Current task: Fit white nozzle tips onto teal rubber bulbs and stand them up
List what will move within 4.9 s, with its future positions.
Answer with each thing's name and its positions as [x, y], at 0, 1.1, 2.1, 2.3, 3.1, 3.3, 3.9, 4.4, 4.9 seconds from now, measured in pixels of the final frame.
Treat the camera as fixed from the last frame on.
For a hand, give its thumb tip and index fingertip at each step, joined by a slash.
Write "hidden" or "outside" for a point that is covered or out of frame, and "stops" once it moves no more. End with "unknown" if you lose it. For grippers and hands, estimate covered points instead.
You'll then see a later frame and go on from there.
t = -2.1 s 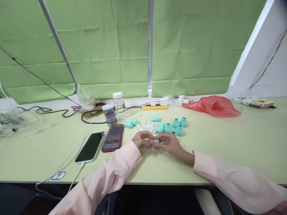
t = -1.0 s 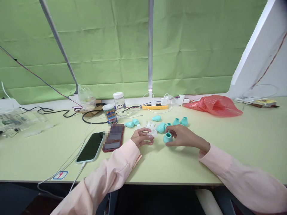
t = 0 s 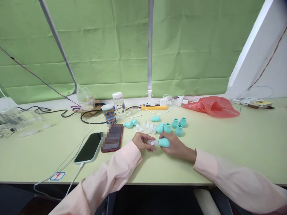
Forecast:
teal rubber bulb: [164, 143] [161, 145] [166, 135] [167, 133] [166, 135] [166, 134] [165, 140] [164, 141] [162, 142]
clear plastic nozzle collar: [156, 143] [154, 145] [157, 132] [160, 128] [164, 128] [163, 129] [157, 134] stops
left hand: [156, 149]/[156, 141] [158, 149]/[155, 150] [150, 133]/[150, 127] [144, 130]/[146, 126] [139, 132]/[142, 132] [141, 133]/[144, 131] [152, 131]/[151, 129] [152, 131]/[150, 132] [153, 131]/[150, 133]
right hand: [164, 145]/[161, 142] [165, 145]/[160, 144] [161, 138]/[161, 135] [162, 133]/[162, 132] [163, 133]/[164, 134] [163, 134]/[165, 136] [161, 141]/[162, 142] [159, 142]/[160, 142] [158, 143]/[159, 142]

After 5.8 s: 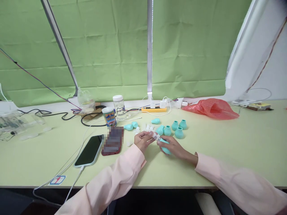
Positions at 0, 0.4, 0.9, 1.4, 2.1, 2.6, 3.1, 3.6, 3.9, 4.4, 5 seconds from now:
teal rubber bulb: [165, 147] [167, 147] [166, 140] [193, 114] [193, 124] stops
clear plastic nozzle collar: [157, 137] [161, 137] [165, 131] [195, 107] [195, 112] [195, 117] stops
white nozzle tip: [154, 135] [158, 135] [164, 126] [196, 101] [196, 113] stops
clear plastic nozzle collar: hidden hidden hidden hidden hidden hidden [152, 134] [155, 143] [154, 148] [156, 139] [157, 140]
left hand: [153, 133]/[151, 135] [156, 134]/[156, 133] [142, 130]/[142, 128] [141, 146]/[140, 139] [140, 145]/[142, 142] [138, 134]/[142, 133] [138, 133]/[141, 131] [146, 140]/[147, 134] [149, 138]/[147, 137] [155, 137]/[154, 136] [156, 139]/[157, 137]
right hand: [158, 143]/[161, 147] [160, 140]/[161, 144] [163, 134]/[163, 136] [191, 109]/[194, 110] [189, 110]/[195, 103] [157, 139]/[149, 132] [160, 137]/[152, 136] [156, 144]/[154, 142] [157, 150]/[156, 147] [158, 138]/[158, 138] [158, 138]/[156, 138]

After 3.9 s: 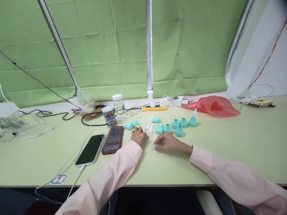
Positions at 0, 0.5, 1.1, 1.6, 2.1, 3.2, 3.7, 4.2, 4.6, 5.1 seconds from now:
clear plastic nozzle collar: [153, 146] [156, 137] [156, 139] [156, 139] [157, 139] [152, 140] [153, 139] [153, 139] [153, 138] [152, 135]
left hand: [148, 136]/[146, 136] [154, 136]/[153, 135] [156, 138]/[156, 136] [154, 140]/[157, 135] [155, 141]/[158, 134] [157, 141]/[155, 137] [156, 141]/[155, 137] [157, 141]/[154, 138] [157, 142]/[154, 135] [155, 138]/[152, 133]
right hand: [157, 149]/[155, 146] [158, 137]/[157, 137] [157, 137]/[155, 137] [158, 136]/[155, 136] [158, 136]/[155, 135] [158, 138]/[154, 142] [158, 138]/[154, 141] [157, 138]/[154, 141] [158, 138]/[156, 142] [165, 127]/[165, 119]

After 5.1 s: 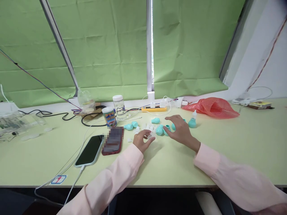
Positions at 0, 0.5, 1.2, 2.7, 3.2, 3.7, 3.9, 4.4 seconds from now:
teal rubber bulb: [167, 130] [168, 130] [163, 139] [162, 152] [163, 153] [162, 150] [163, 138] [163, 134]
clear plastic nozzle collar: [152, 136] [150, 136] [153, 136] [153, 148] [153, 148] [151, 143] [160, 130] [163, 129]
right hand: [165, 127]/[165, 120] [166, 131]/[168, 129] [162, 141]/[160, 139] [160, 159]/[160, 156] [159, 157]/[158, 155] [155, 141]/[153, 149] [160, 132]/[157, 133] [162, 131]/[162, 130]

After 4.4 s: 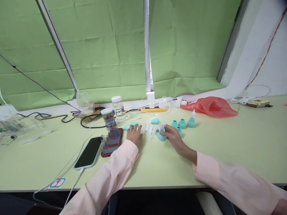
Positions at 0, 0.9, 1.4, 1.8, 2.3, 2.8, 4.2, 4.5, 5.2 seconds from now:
teal rubber bulb: [161, 135] [163, 141] [163, 143] [162, 142] [162, 146] [160, 147] [168, 131] stops
clear plastic nozzle collar: [162, 130] [158, 134] [156, 137] [156, 137] [155, 135] [156, 136] [169, 122] stops
white nozzle tip: hidden [150, 123] [151, 133] [152, 133] [152, 132] [154, 130] [169, 118] [169, 121] [169, 121]
left hand: [141, 134]/[142, 127] [150, 127]/[150, 123] [152, 132]/[151, 131] [152, 133]/[150, 132] [152, 132]/[153, 131] [154, 133]/[154, 128] [146, 142]/[150, 134] [148, 137]/[148, 131] [153, 137]/[153, 133]
right hand: [161, 132]/[161, 131] [159, 136]/[159, 140] [157, 141]/[157, 144] [157, 141]/[154, 140] [156, 138]/[156, 142] [156, 140]/[154, 137] [168, 125]/[170, 115] [167, 124]/[171, 113] [156, 142]/[151, 137]

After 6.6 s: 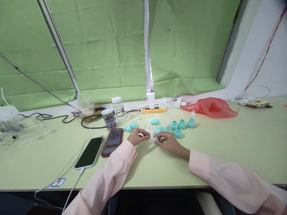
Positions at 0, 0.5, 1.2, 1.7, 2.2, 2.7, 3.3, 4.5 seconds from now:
teal rubber bulb: [178, 133] [178, 133] [178, 133] [178, 133] [178, 133] [178, 133] [177, 132] [162, 138]
left hand: [151, 137]/[151, 136] [153, 139]/[154, 137] [153, 143]/[156, 136] [153, 142]/[157, 135] [155, 137]/[155, 135] [152, 135]/[153, 134] [153, 137]/[150, 135] [152, 133]/[150, 136]
right hand: [156, 141]/[153, 139] [156, 142]/[153, 139] [156, 141]/[153, 138] [156, 140]/[153, 137] [156, 141]/[152, 137] [160, 138]/[157, 131] [176, 135]/[181, 132] [161, 143]/[161, 136]

